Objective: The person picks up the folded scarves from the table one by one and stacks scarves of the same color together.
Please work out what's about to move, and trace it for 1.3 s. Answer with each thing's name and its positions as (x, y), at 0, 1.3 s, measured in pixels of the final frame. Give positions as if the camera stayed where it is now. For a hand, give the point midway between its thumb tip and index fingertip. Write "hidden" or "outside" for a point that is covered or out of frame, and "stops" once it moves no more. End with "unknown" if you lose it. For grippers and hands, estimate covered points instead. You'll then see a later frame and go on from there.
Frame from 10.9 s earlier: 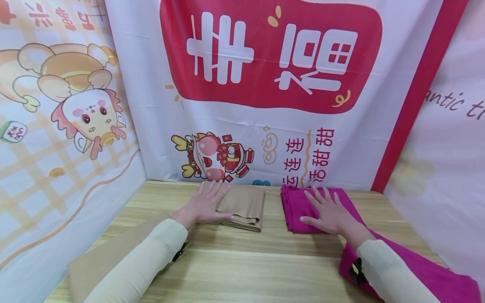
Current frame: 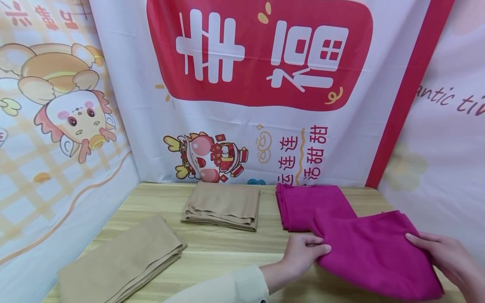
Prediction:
folded magenta scarf: (377, 254) (354, 257)
left hand: (324, 244) (308, 253)
right hand: (404, 232) (373, 238)

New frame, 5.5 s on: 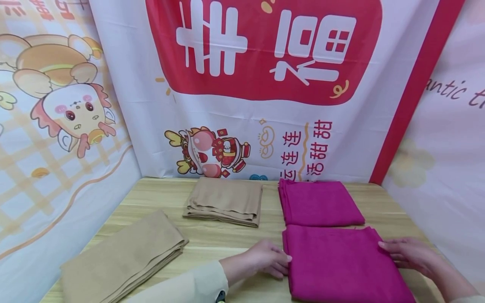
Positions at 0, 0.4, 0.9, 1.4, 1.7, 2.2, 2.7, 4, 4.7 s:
left hand: (287, 261) (283, 247) (282, 219) (284, 205) (285, 205) (285, 201) (281, 200) stops

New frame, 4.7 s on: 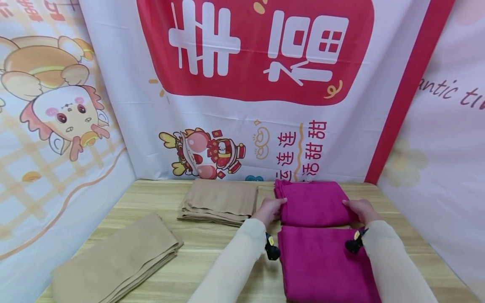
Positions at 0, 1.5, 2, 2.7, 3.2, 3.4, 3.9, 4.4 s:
left hand: (276, 199) (281, 201) (283, 197) (284, 193) (286, 192) stops
right hand: (343, 203) (341, 203) (340, 198) (340, 193) (339, 190) (338, 189) (339, 187) (343, 185)

